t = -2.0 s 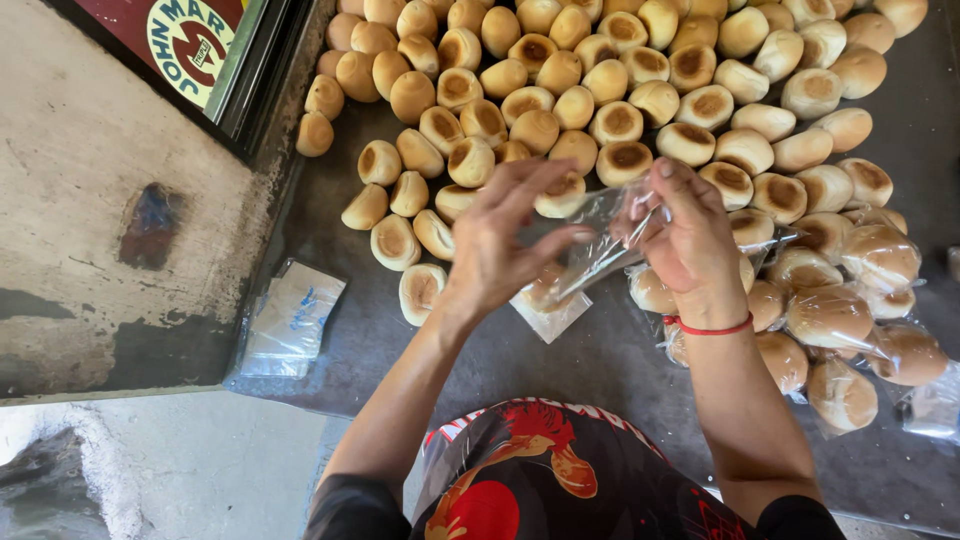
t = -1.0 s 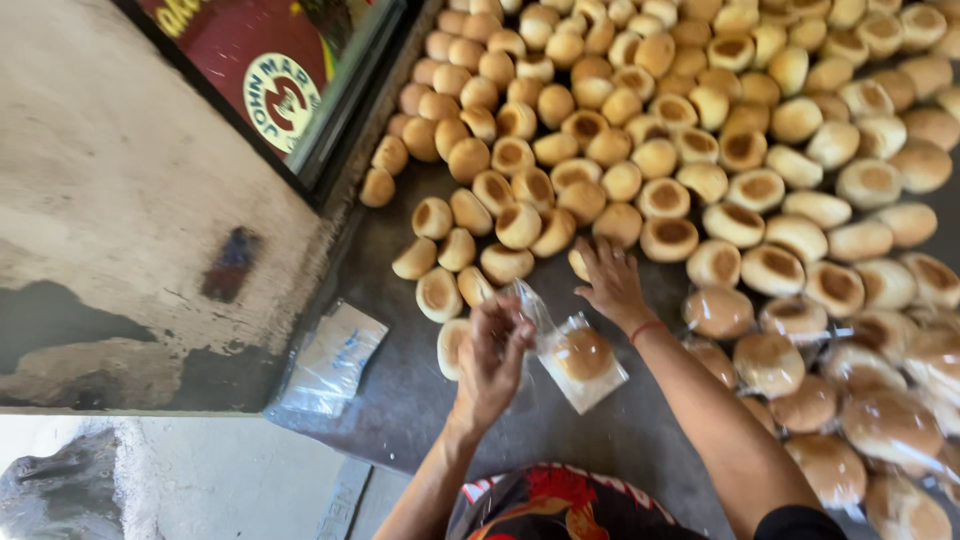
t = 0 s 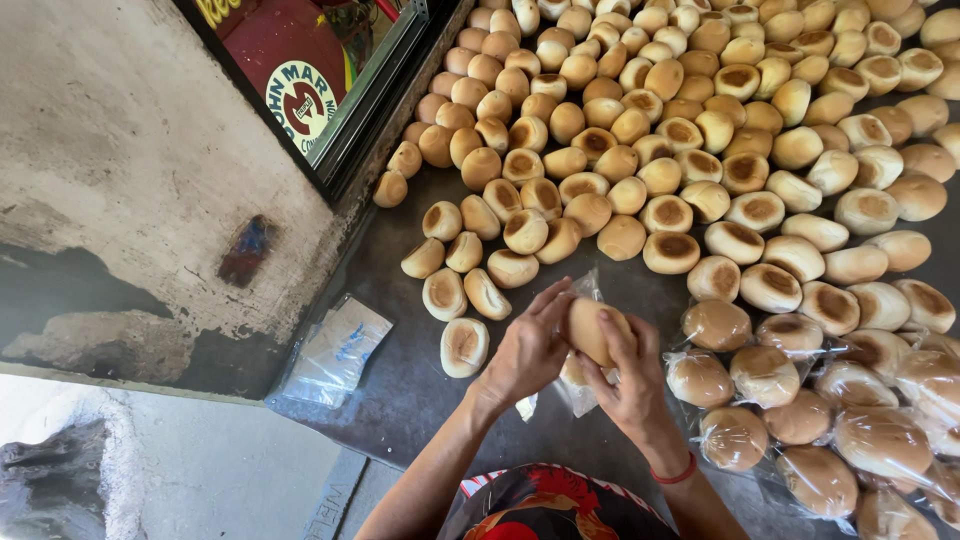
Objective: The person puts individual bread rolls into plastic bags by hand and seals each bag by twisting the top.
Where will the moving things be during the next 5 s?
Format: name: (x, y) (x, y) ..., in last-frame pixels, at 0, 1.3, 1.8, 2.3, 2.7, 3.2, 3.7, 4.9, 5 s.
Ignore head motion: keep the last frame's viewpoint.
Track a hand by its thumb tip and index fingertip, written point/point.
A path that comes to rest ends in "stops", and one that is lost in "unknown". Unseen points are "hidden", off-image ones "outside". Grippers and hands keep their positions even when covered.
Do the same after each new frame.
golden bread roll: (597, 330) (617, 397) (614, 372) (622, 402) (619, 361) (606, 353) (694, 305) (666, 287) (666, 287)
clear plastic bag: (578, 353) (607, 405) (608, 376) (621, 402) (617, 360) (600, 362) (693, 304) (666, 287) (666, 287)
clear plastic bag: hidden hidden hidden hidden hidden hidden (627, 325) (468, 302) (478, 295)
left hand: (555, 338)/(568, 292) (617, 365)/(622, 358) (601, 333)/(596, 330) (622, 384)/(622, 373) (629, 327)/(620, 317) (611, 307)/(607, 308) (641, 299)/(634, 264) (442, 281)/(451, 270) (458, 278)/(459, 263)
right hand: (584, 357)/(605, 315) (667, 372)/(664, 366) (638, 363)/(642, 359) (633, 362)/(626, 356) (624, 342)/(626, 322) (633, 351)/(635, 346) (619, 339)/(615, 319) (450, 286)/(448, 270) (479, 268)/(472, 263)

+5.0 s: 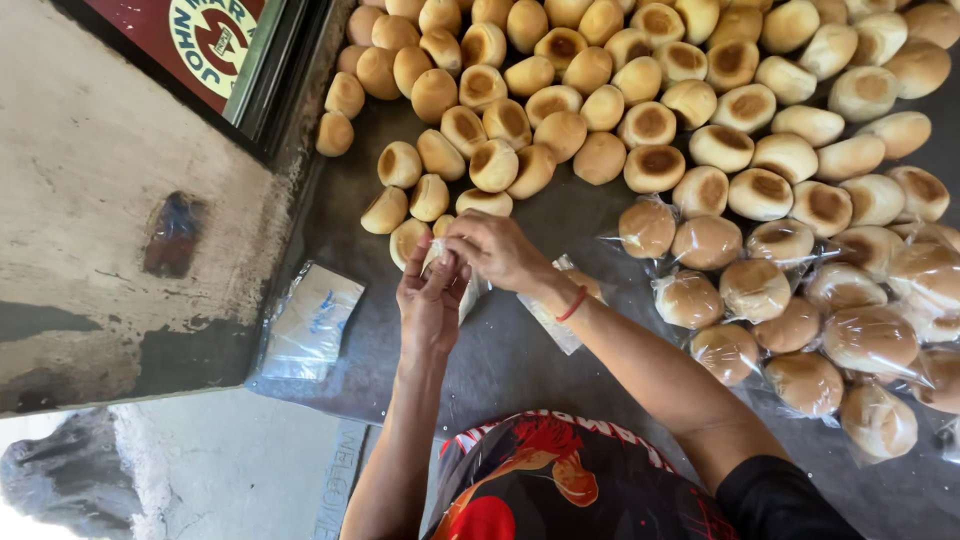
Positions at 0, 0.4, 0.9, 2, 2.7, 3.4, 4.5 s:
golden bread roll: (483, 204) (490, 225) (546, 246) (582, 318) (626, 287) (629, 395) (619, 275)
clear plastic bag: (454, 273) (428, 300) (470, 285) (586, 321) (627, 289) (631, 398) (620, 280)
left hand: (430, 257)/(430, 239) (413, 300)/(418, 287) (509, 314)/(503, 279) (558, 331)/(589, 314) (590, 339)/(592, 335) (604, 342)/(609, 335) (591, 264)/(606, 274)
right hand: (452, 245)/(444, 240) (501, 255)/(475, 228) (565, 259)/(568, 223) (609, 354)/(618, 344) (667, 359)/(664, 352) (672, 388)/(670, 385) (617, 323)/(649, 281)

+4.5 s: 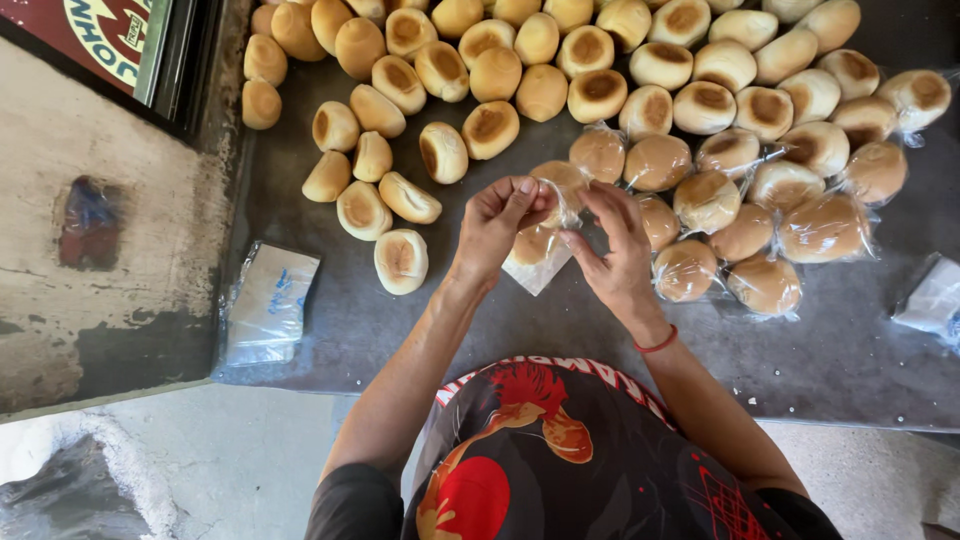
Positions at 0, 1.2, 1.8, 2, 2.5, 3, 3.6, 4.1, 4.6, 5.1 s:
golden bread roll: (558, 192) (561, 271) (543, 263) (540, 265) (563, 285) (562, 206) (552, 258) (575, 308) (546, 274) (541, 267)
clear plastic bag: (558, 195) (564, 271) (543, 263) (540, 265) (563, 280) (562, 206) (552, 258) (575, 308) (549, 277) (540, 270)
left hand: (528, 184)/(546, 193) (577, 229)/(567, 217) (546, 230)/(532, 206) (556, 246)/(550, 231) (542, 275)/(542, 252) (550, 247)/(551, 244) (530, 233)/(527, 240) (556, 281)/(557, 268) (547, 239)/(547, 228) (537, 207)/(529, 203)
right hand: (562, 239)/(584, 189) (586, 194)/(580, 190) (560, 231)/(557, 218) (549, 285)/(553, 231) (592, 249)/(589, 245) (624, 221)/(615, 220) (578, 247)/(580, 241) (566, 253)/(559, 251) (550, 251)/(545, 229) (573, 258)/(577, 258)

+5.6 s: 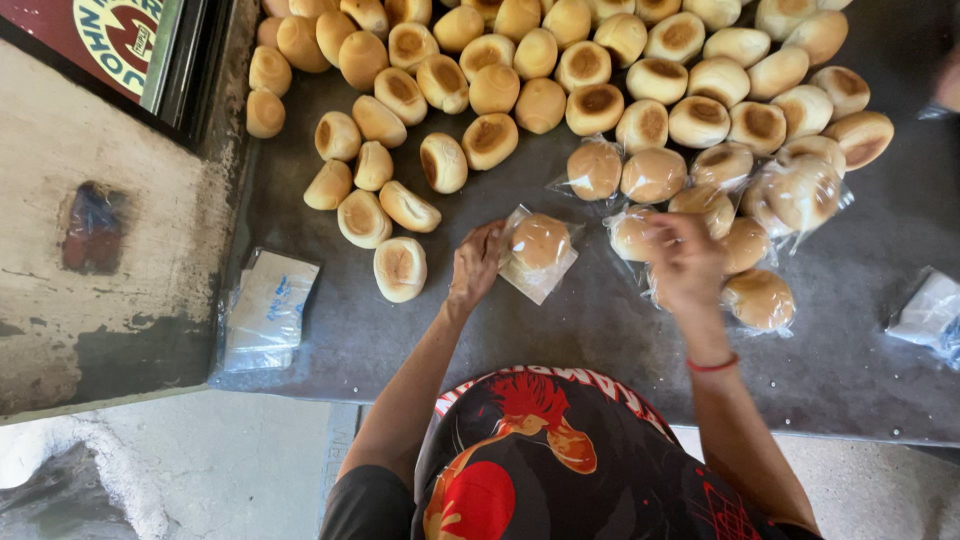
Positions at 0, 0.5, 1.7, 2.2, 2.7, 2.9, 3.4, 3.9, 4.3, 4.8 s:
golden bread roll: (799, 192) (861, 241) hidden hidden hidden hidden hidden hidden hidden hidden
clear plastic bag: (799, 192) (861, 244) hidden hidden hidden hidden hidden hidden hidden hidden
bread roll in clear bag: (538, 241) (577, 252) hidden hidden hidden hidden hidden hidden hidden hidden
golden bread roll: (489, 141) (489, 141) (489, 141) (489, 141) (489, 141) (489, 141) (500, 152) (543, 239) (541, 285) (537, 344)
clear plastic bag: hidden (513, 254) (529, 220) (533, 224) (504, 259) (481, 259) (451, 310) (522, 311) (528, 328) (537, 353)
left hand: (502, 230)/(503, 223) (495, 240)/(494, 235) (541, 190)/(539, 165) (520, 186)/(508, 169) (515, 221)/(525, 228) (438, 207)/(447, 211) (455, 310)/(473, 280) (524, 277)/(512, 222) (510, 298)/(521, 244) (531, 269)/(530, 254)
right hand: (648, 227)/(653, 215) (565, 284)/(582, 230) (557, 182)/(555, 190) (566, 187)/(560, 196) (527, 227)/(537, 213) (518, 197)/(518, 190) (499, 176)/(501, 139) (542, 264)/(566, 204) (523, 298)/(518, 269) (583, 256)/(580, 263)

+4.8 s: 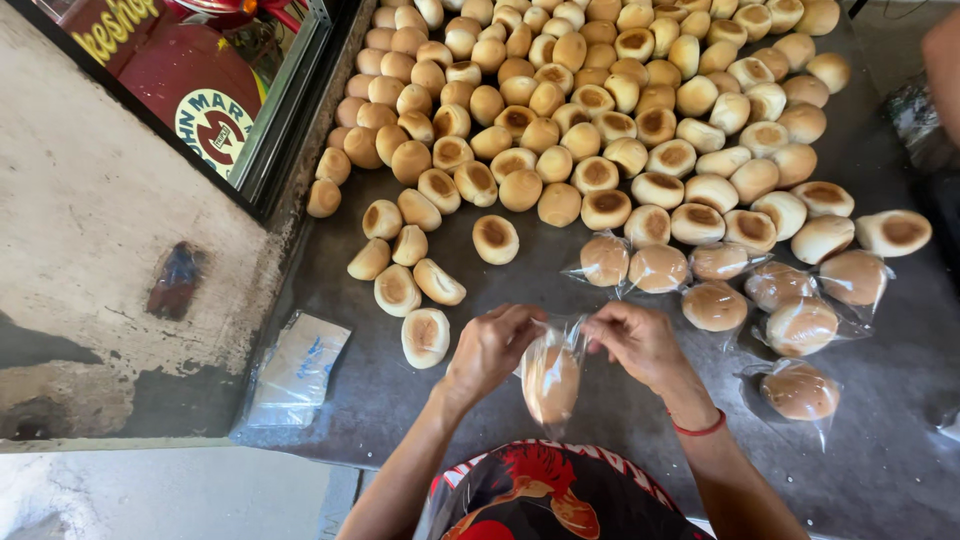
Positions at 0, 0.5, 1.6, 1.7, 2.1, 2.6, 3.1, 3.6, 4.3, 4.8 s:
golden bread roll: (550, 381) (601, 292) (565, 355) (557, 341) (559, 333) (725, 265) (698, 341) stops
clear plastic bag: (552, 378) (601, 292) (565, 355) (554, 347) (556, 337) (725, 265) (698, 341) stops
golden bread roll: (495, 239) (495, 239) (495, 239) (495, 239) (495, 239) (495, 239) (495, 239) (495, 239) (496, 218) (525, 252)
clear plastic bag: hidden hidden hidden hidden hidden (556, 317) (576, 285) (536, 294) (449, 299) (499, 357)
left hand: (542, 329)/(542, 314) (555, 336)/(548, 313) (561, 333)/(557, 326) (560, 331)/(562, 325) (544, 301)/(540, 299) (562, 285)/(566, 268) (566, 279)/(566, 283) (536, 306)/(539, 312) (424, 304)/(440, 284) (496, 309)/(499, 268)
right hand: (587, 324)/(584, 330) (633, 350)/(628, 341) (565, 344)/(563, 324) (568, 341)/(567, 315) (587, 334)/(591, 333) (623, 306)/(626, 292) (622, 280)/(612, 284) (549, 314)/(554, 304) (496, 250)/(510, 209) (527, 312)/(550, 251)

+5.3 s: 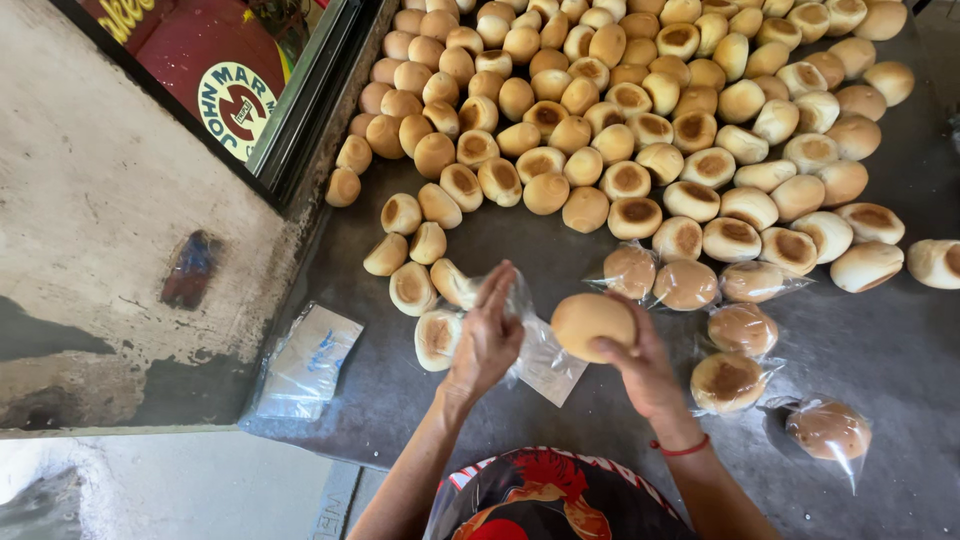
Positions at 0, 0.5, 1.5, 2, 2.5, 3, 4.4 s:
golden bread roll: (593, 326) (579, 335) (570, 365) (619, 291) (585, 320) (578, 385) (829, 295)
clear plastic bag: (518, 307) (555, 345) (571, 363) (619, 286) (585, 320) (581, 388) (825, 298)
left hand: (511, 325)/(511, 271) (548, 347)/(559, 289) (556, 325)/(551, 318) (576, 327)/(574, 318) (560, 321)/(554, 332) (576, 347)/(576, 336) (625, 321)/(629, 288)
right hand: (587, 344)/(604, 294) (570, 356)/(590, 303) (602, 330)/(600, 333) (648, 340)/(642, 333) (592, 346)/(592, 344) (593, 332)/(585, 328) (626, 328)/(611, 305)

